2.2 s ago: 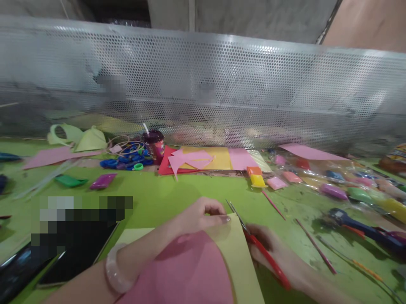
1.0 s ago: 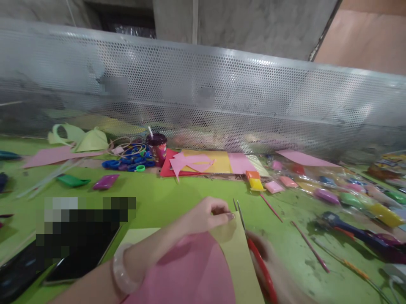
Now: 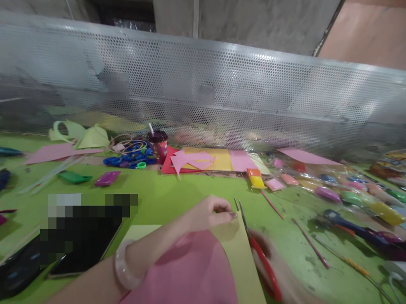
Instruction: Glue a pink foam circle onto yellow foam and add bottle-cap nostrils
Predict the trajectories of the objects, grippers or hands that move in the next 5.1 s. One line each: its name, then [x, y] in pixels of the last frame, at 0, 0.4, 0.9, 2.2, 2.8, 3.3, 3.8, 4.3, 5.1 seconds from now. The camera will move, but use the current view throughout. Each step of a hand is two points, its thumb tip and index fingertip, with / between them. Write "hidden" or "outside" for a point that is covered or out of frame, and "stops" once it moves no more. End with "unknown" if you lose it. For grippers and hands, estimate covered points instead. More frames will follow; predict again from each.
red-handled scissors: [252, 241] [252, 242] [253, 242] [251, 244] [254, 247] [254, 246] [255, 246] [254, 247] [282, 220]
yellow foam sheet: [236, 256] [236, 256] [236, 257] [239, 268] [240, 267] [239, 266] [240, 265] [240, 267] [230, 296]
pink foam circle: [190, 273] [190, 274] [190, 275] [183, 288] [185, 287] [185, 286] [185, 285] [184, 287] [168, 298]
left hand: [236, 215]/[226, 222] [236, 215]/[225, 223] [236, 216]/[225, 223] [236, 217]/[226, 223] [236, 215]/[229, 223] [233, 216]/[228, 222] [233, 216]/[227, 222] [235, 216]/[227, 221] [222, 258]/[215, 259]
right hand: [239, 244]/[229, 242] [238, 245]/[228, 244] [239, 245]/[230, 245] [232, 250]/[231, 253] [231, 247]/[228, 245] [232, 247]/[226, 243] [230, 247]/[226, 244] [230, 247]/[226, 246] [264, 215]/[264, 219]

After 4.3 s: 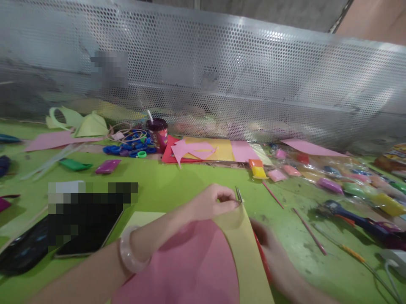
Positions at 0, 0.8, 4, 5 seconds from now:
red-handled scissors: [256, 235] [285, 210] hidden [231, 237]
yellow foam sheet: [241, 253] [230, 278] [180, 236] [182, 199]
pink foam circle: [186, 269] [170, 279] [170, 231] [175, 199]
left hand: [237, 205]/[228, 210] [223, 244]/[216, 245] [228, 269]/[250, 259] [215, 194]/[225, 182]
right hand: [232, 234]/[227, 233] [267, 205]/[266, 208] unknown

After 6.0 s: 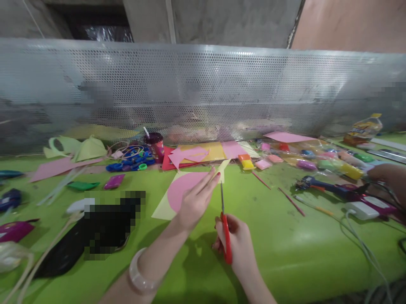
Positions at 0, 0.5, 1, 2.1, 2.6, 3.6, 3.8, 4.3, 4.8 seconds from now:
red-handled scissors: [224, 219] [224, 218] [224, 219] [223, 219] [239, 220] [250, 213] stops
yellow foam sheet: [189, 189] [190, 189] [189, 190] [190, 190] [188, 188] [198, 181] [199, 182] stops
pink foam circle: [184, 191] [185, 191] [184, 190] [185, 190] [185, 187] [194, 180] [195, 180] stops
left hand: [211, 186]/[221, 175] [212, 187]/[222, 175] [211, 186]/[221, 174] [210, 187]/[221, 175] [208, 184]/[217, 180] [211, 189]/[220, 186] [213, 191]/[223, 190] stops
right hand: [211, 218]/[217, 230] [210, 217]/[216, 229] [210, 216]/[217, 230] [210, 217]/[218, 232] [231, 227]/[239, 235] [248, 222]/[255, 222] [247, 223]/[255, 223] stops

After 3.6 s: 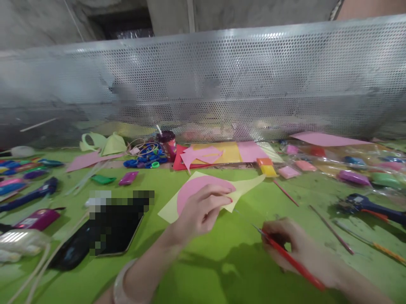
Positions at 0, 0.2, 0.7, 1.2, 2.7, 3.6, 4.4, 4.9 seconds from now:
red-handled scissors: [271, 241] [269, 240] [268, 243] [268, 243] [267, 243] [262, 216] [287, 199] [280, 189]
yellow foam sheet: [206, 193] [207, 194] [209, 195] [211, 195] [212, 194] [208, 199] [222, 214] [227, 214]
pink foam circle: [202, 191] [203, 192] [204, 192] [205, 193] [206, 193] [204, 194] [210, 204] [212, 202]
left hand: [221, 204]/[233, 203] [223, 207]/[236, 209] [222, 202]/[235, 206] [223, 203]/[237, 207] [222, 204]/[237, 207] [221, 201]/[234, 202] [248, 213]/[254, 195] outside/[287, 259]
right hand: [269, 254]/[278, 257] [267, 255]/[278, 258] [266, 255]/[277, 260] [265, 257]/[276, 260] [267, 258]/[277, 263] [247, 219]/[246, 215] [271, 202]/[278, 208] [266, 183]/[266, 189]

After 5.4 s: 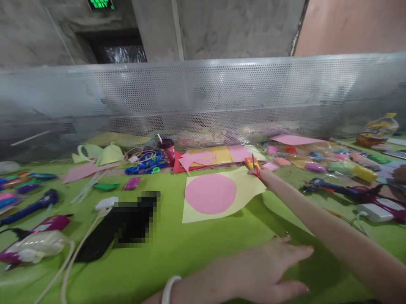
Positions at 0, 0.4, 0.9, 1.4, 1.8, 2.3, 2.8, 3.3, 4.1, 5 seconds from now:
red-handled scissors: [256, 168] [259, 176] [254, 170] [248, 176] [251, 174] [248, 175] [249, 170] [222, 201] [218, 210] [219, 209]
yellow foam sheet: [221, 194] [230, 197] [229, 197] [229, 197] [229, 197] [229, 196] [228, 192] [236, 188] [234, 183] [234, 184]
pink foam circle: [211, 193] [218, 196] [226, 191] [226, 191] [226, 191] [227, 188] [227, 185] [232, 178] [234, 175] [233, 175]
left hand: [307, 289]/[308, 244] [211, 202]/[212, 190] [232, 201]/[224, 186] unknown
right hand: [245, 170]/[245, 169] [252, 178]/[257, 181] [253, 171]/[255, 174] [249, 179]/[246, 177] [251, 175]/[250, 176] [248, 175]/[248, 177] [243, 167]/[245, 173] [209, 201]/[218, 208] [205, 212]/[213, 220] [205, 212]/[214, 220]

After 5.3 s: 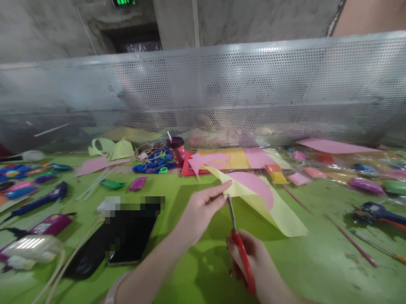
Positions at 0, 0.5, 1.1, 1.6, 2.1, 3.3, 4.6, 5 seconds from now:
red-handled scissors: [236, 236] [236, 235] [236, 235] [236, 236] [236, 238] [255, 229] [256, 228] [266, 206]
yellow foam sheet: [257, 203] [257, 202] [257, 202] [257, 203] [254, 204] [248, 205] [247, 205] [241, 200]
left hand: [227, 197]/[230, 182] [227, 197]/[229, 181] [227, 197]/[229, 181] [227, 197]/[228, 181] [219, 194]/[225, 180] [215, 205]/[228, 194] [217, 209]/[231, 195] [216, 190]/[220, 183]
right hand: [218, 240]/[229, 249] [219, 238]/[228, 247] [217, 239]/[228, 248] [218, 238]/[229, 248] [219, 246]/[231, 253] [250, 241]/[267, 242] [246, 239]/[264, 248] [255, 219]/[267, 233]

